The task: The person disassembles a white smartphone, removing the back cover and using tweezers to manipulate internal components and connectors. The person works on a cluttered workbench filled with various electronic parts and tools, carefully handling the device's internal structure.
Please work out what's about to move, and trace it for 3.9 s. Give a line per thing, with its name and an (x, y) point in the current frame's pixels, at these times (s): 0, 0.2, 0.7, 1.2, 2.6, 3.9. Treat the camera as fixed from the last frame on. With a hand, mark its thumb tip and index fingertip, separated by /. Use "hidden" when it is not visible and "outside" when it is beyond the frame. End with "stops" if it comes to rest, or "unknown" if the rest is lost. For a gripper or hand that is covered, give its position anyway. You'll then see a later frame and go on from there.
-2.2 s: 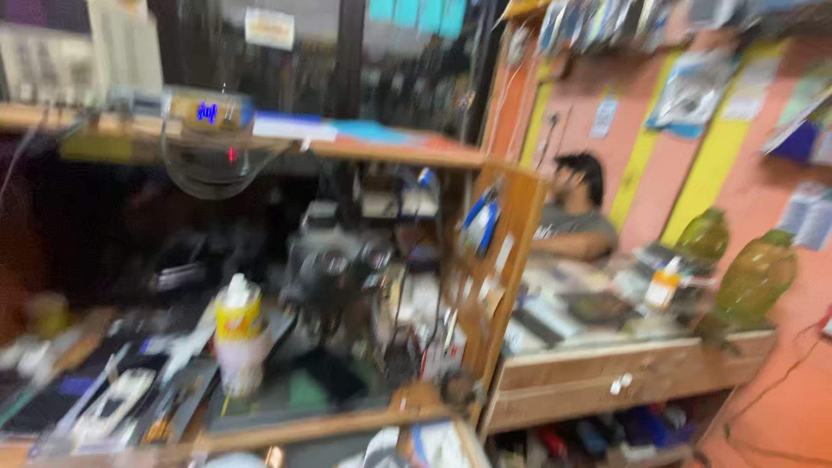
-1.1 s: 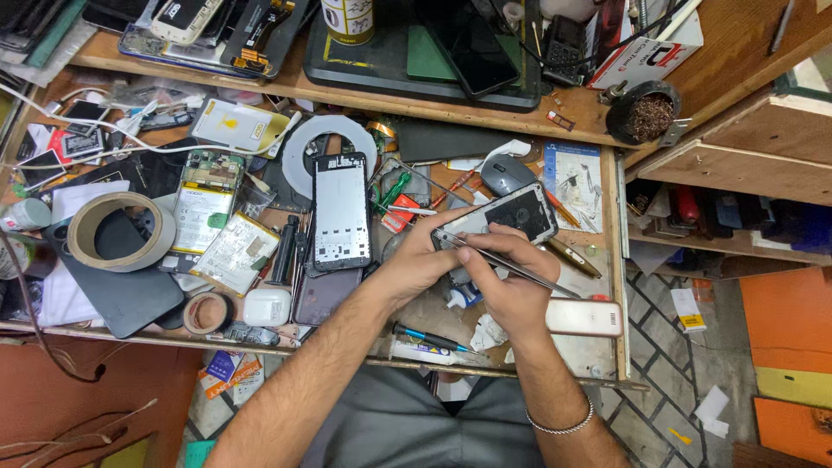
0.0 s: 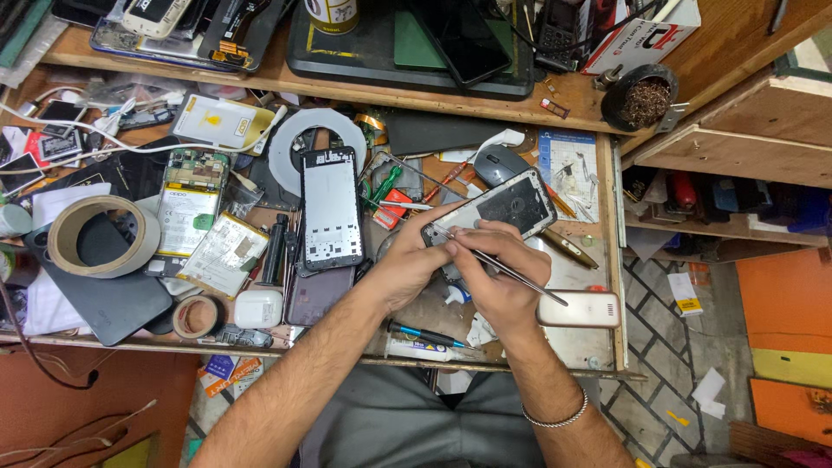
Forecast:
white smartphone chassis: (489, 217) (490, 219) (489, 222) (485, 226) (487, 241) (444, 280)
metal tweezers: (510, 272) (510, 273) (512, 268) (531, 263) (592, 240) (536, 267)
left hand: (457, 246)/(464, 208) (461, 245)/(470, 210) (463, 248)/(474, 213) (463, 248)/(473, 213) (463, 264)/(480, 222) (440, 214)/(475, 199)
right hand: (452, 244)/(458, 236) (456, 242)/(463, 237) (464, 240)/(471, 235) (480, 230)/(487, 224) (561, 210)/(573, 202) (492, 234)/(490, 223)

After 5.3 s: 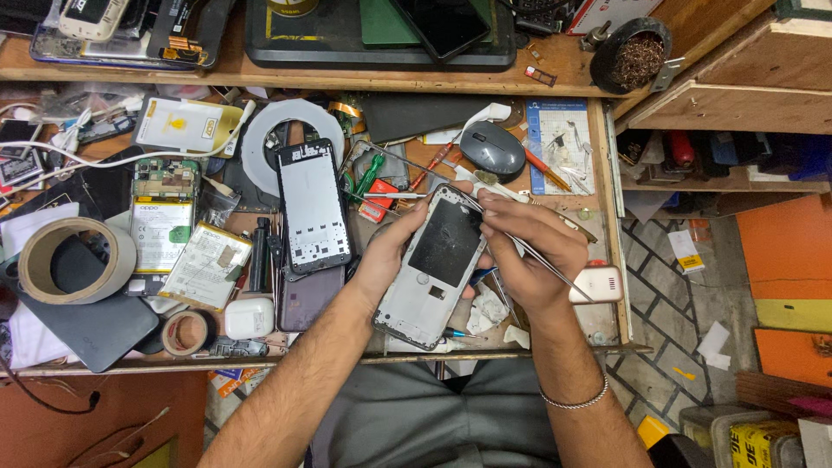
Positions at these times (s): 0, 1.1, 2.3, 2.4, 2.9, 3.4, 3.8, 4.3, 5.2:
white smartphone chassis: (432, 268) (435, 269) (428, 275) (432, 276) (436, 286) stops
metal tweezers: (530, 250) (528, 240) (526, 235) (531, 232) (529, 239) (527, 242) (527, 242) (526, 241) (517, 237)
left hand: (420, 202)/(466, 192) (431, 206)/(470, 198) (445, 235)/(466, 192) (445, 234)/(467, 193) (451, 235)/(474, 200) (454, 234)/(475, 215) (452, 236)/(474, 220) stops
right hand: (484, 223)/(486, 216) (478, 216)/(481, 204) (472, 220)/(475, 206) (479, 217)/(484, 204) (471, 223)/(477, 213) (464, 228)/(471, 218) (464, 230)/(471, 220) (465, 229)/(472, 217) (465, 224)/(470, 207)

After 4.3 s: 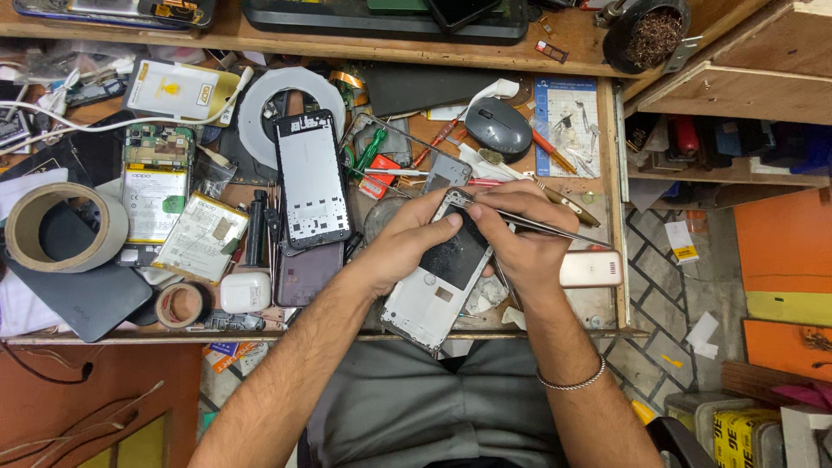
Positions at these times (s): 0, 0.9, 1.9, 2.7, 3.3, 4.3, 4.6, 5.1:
metal tweezers: (536, 224) (526, 220) (532, 228) (527, 222) (531, 227) (527, 236) (524, 238) (533, 242)

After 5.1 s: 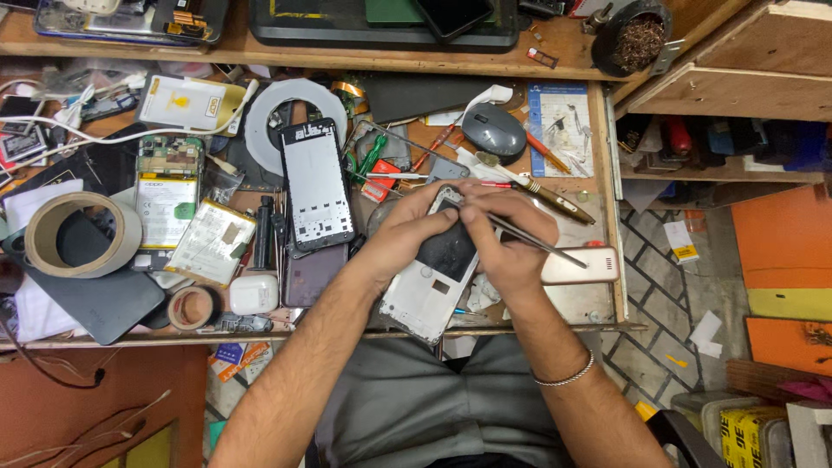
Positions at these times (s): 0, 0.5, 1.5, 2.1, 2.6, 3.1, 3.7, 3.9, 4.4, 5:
left hand: (454, 213)/(474, 188) (389, 158)/(480, 174) (392, 162)/(485, 188) (393, 166)/(478, 198) (392, 167)/(479, 193) (398, 174)/(478, 202) (407, 177)/(479, 202) (433, 197)/(481, 235) (430, 207)/(481, 191) (431, 207)/(484, 190)

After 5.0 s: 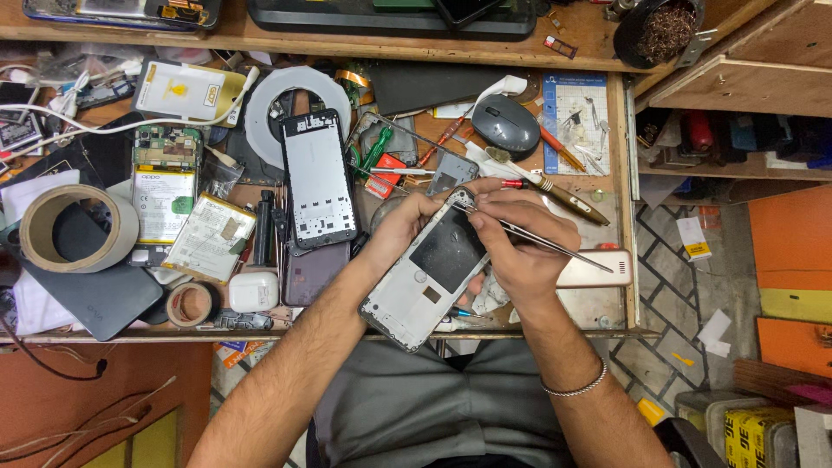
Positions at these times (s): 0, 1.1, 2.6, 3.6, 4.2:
left hand: (439, 204)/(496, 187) (442, 200)/(499, 183) (440, 201)/(499, 181) (438, 196)/(494, 180) (435, 188)/(492, 169)

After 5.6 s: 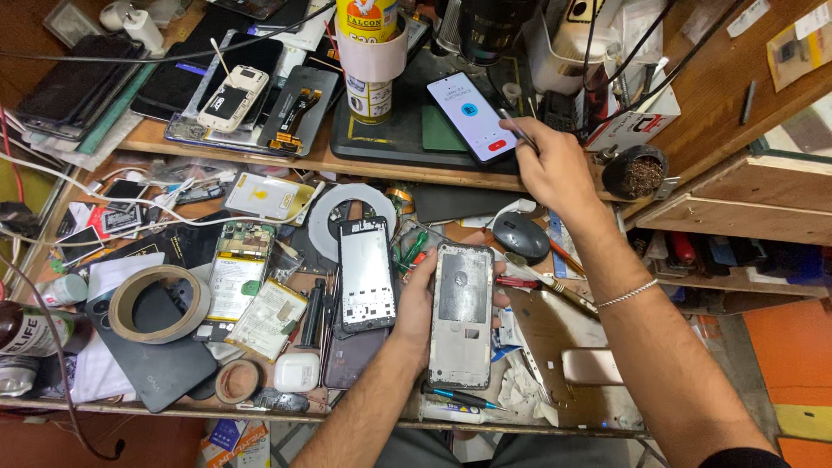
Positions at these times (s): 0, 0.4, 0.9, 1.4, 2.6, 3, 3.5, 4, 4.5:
white smartphone chassis: (462, 316) (465, 314) (468, 320) (469, 322) (467, 320) (466, 319) (459, 312) (486, 296) (517, 304)
metal tweezers: (519, 130) (587, 237) (563, 302) (545, 305) (547, 319) (549, 323) (596, 303) (558, 292) (590, 257)
left hand: (434, 248)/(483, 238) (415, 246)/(481, 244) (419, 251)/(489, 255) (428, 256)/(474, 258) (423, 264)/(469, 262) (418, 265)/(467, 254) (397, 261)/(460, 248) (456, 273)/(454, 245) (494, 306)/(505, 274)
right hand: (523, 146)/(507, 126) (574, 216)/(544, 228) (516, 280)/(527, 271) (493, 278)/(504, 266) (502, 277)/(509, 274) (501, 285)/(505, 286) (567, 284)/(541, 293) (525, 295)/(522, 292) (571, 246)/(572, 251)

